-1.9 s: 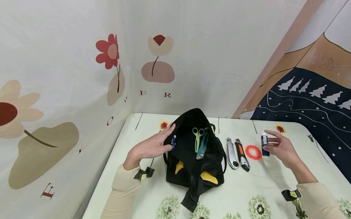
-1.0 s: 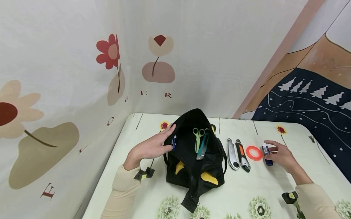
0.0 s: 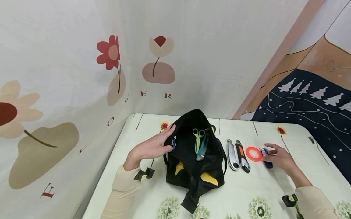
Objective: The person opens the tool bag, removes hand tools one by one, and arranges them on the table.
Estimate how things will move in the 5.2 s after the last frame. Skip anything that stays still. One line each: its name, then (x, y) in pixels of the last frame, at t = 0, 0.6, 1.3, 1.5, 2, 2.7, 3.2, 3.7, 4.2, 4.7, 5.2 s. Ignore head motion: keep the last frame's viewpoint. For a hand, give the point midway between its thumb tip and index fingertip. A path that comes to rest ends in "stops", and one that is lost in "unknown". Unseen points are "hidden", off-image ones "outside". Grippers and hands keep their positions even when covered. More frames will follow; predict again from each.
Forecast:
right hand: (261, 152) (262, 148) (258, 137) (257, 134) (242, 126) (221, 118) (206, 115) (196, 117) (182, 126) (179, 132) (178, 138)

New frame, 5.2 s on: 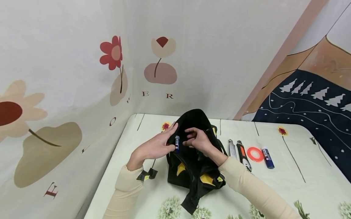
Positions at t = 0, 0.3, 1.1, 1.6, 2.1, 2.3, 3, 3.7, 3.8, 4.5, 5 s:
blue glue stick: (177, 144) (177, 144) (184, 146) (184, 146) (184, 146) (185, 147) (185, 147) (187, 141) (188, 140) (192, 135) (207, 129)
right hand: (180, 138) (179, 139) (179, 142) (179, 142) (178, 144) (178, 144) (180, 144) (183, 137) (184, 136) (188, 130) (204, 125)

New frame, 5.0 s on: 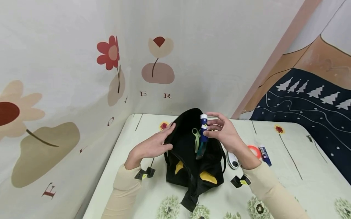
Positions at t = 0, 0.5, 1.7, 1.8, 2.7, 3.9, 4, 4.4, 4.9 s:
blue glue stick: (204, 128) (221, 126) (262, 134) (264, 135) (274, 148) (272, 154) stops
right hand: (201, 124) (219, 122) (259, 130) (260, 131) (271, 144) (271, 147) (272, 145) (264, 133) (243, 124)

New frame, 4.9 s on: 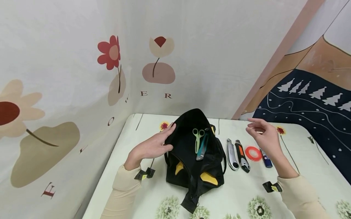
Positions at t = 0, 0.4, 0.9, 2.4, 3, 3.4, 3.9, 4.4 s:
light green scissors: (198, 139) (198, 139) (198, 139) (198, 139) (194, 136) (194, 139) (193, 139) (190, 140)
right hand: (244, 124) (225, 122) (204, 125) (184, 137) (186, 139) stops

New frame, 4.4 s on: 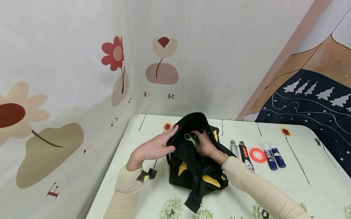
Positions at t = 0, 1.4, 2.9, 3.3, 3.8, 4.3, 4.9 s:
light green scissors: (194, 141) (191, 141) (193, 140) (198, 137) (203, 135) (223, 131) (250, 126)
right hand: (191, 141) (188, 139) (190, 139) (195, 133) (202, 130) (222, 127) (250, 123)

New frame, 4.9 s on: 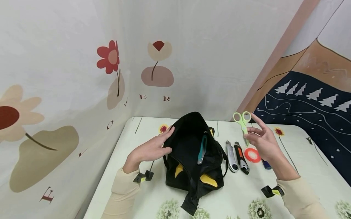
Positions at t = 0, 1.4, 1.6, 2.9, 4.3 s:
light green scissors: (243, 126) (278, 136) (280, 139) (280, 152) (279, 154)
right hand: (244, 123) (279, 133) (281, 136) (282, 151) (276, 137)

